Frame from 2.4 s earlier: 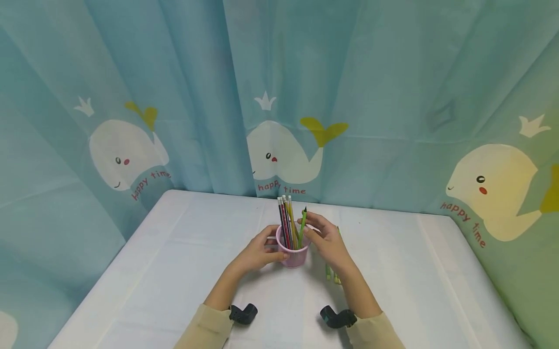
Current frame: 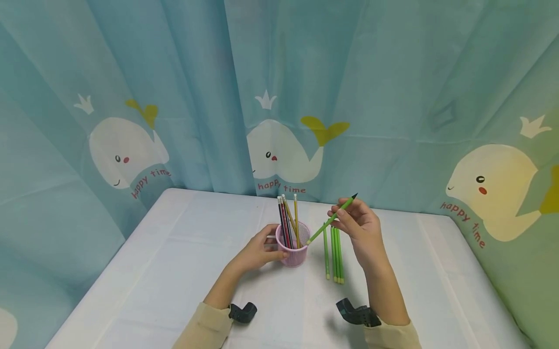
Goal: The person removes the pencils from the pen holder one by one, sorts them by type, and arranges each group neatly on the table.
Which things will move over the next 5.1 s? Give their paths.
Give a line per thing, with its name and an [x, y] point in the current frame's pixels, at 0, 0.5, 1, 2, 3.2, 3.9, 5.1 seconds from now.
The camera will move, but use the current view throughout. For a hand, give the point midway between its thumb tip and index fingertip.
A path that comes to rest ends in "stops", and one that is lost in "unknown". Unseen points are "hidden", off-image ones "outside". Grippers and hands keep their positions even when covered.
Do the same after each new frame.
green pencil: [332, 218] [342, 216] [344, 221] [353, 233] [348, 252] [343, 254] [341, 248]
left hand: [285, 242] [285, 242] [285, 242] [285, 242] [285, 241] [287, 242] [277, 223]
right hand: [339, 210] [346, 208] [349, 208] [353, 218] [347, 233] [344, 233] [299, 241]

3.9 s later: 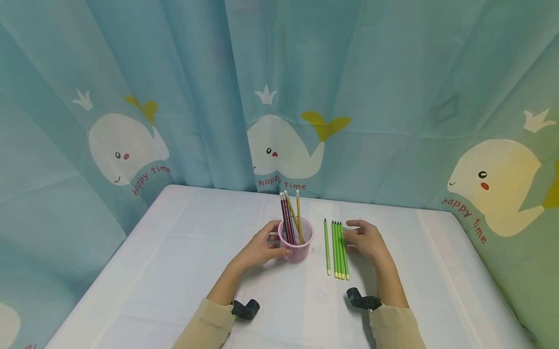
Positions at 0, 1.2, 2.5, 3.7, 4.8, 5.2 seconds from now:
black striped pencil: [285, 219] [285, 219] [281, 219] [269, 206] [252, 225] [252, 233]
left hand: [288, 239] [278, 219] [280, 215] [266, 201] [255, 214] [254, 221]
right hand: [345, 229] [300, 237] stops

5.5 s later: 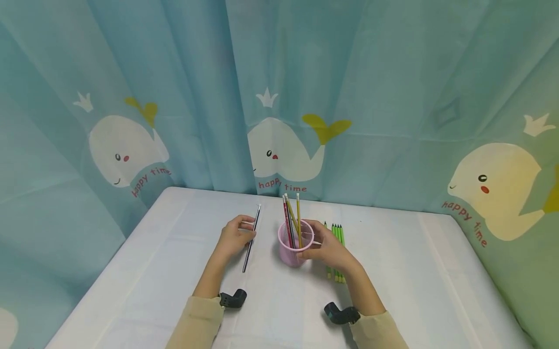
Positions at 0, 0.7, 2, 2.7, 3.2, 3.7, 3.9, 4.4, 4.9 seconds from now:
red striped pencil: [288, 222] [288, 222] [288, 222] [283, 222] [279, 217] [275, 213] [272, 211] [264, 209] [256, 213]
left hand: [254, 228] [259, 239] [288, 227] [287, 226] [281, 220] [276, 214] [273, 212] [264, 206] [258, 208]

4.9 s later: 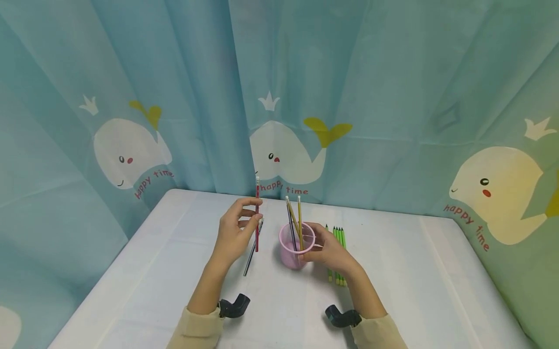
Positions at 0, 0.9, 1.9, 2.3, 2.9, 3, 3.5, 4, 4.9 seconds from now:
red striped pencil: [258, 215] [246, 228] [243, 249] [243, 248] [247, 246] stops
left hand: [260, 210] [249, 218] [250, 235] [248, 237] [252, 235] [253, 233] [275, 226] [296, 235] [289, 228]

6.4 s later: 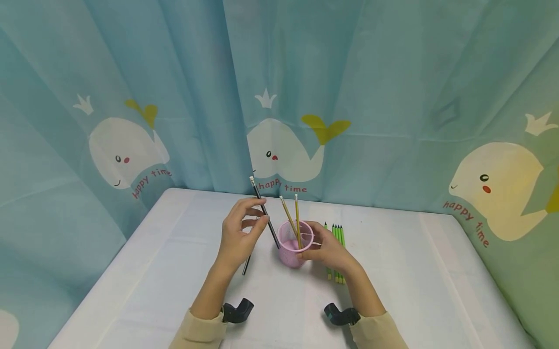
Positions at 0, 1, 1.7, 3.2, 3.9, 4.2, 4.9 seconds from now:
dark blue striped pencil: [266, 212] [247, 215] [238, 223] [237, 247] stops
left hand: [265, 211] [247, 205] [239, 211] [243, 235] [253, 225] [272, 223] [291, 226]

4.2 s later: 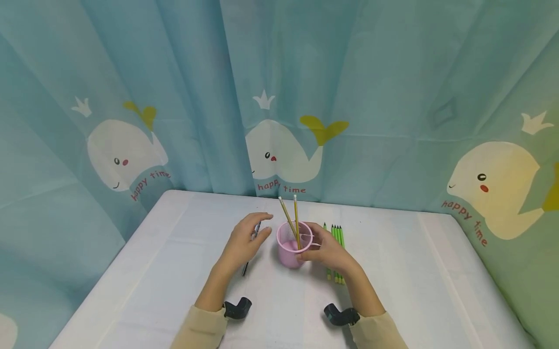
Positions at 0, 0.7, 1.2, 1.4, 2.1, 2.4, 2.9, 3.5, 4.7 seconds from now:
yellow pencil: [290, 223] [289, 223] [283, 222] [280, 221] [271, 215] [266, 211] [258, 209] [243, 213] [236, 228]
left hand: [271, 224] [290, 227] [283, 223] [281, 221] [271, 215] [267, 213] [256, 207] [246, 207] [241, 221]

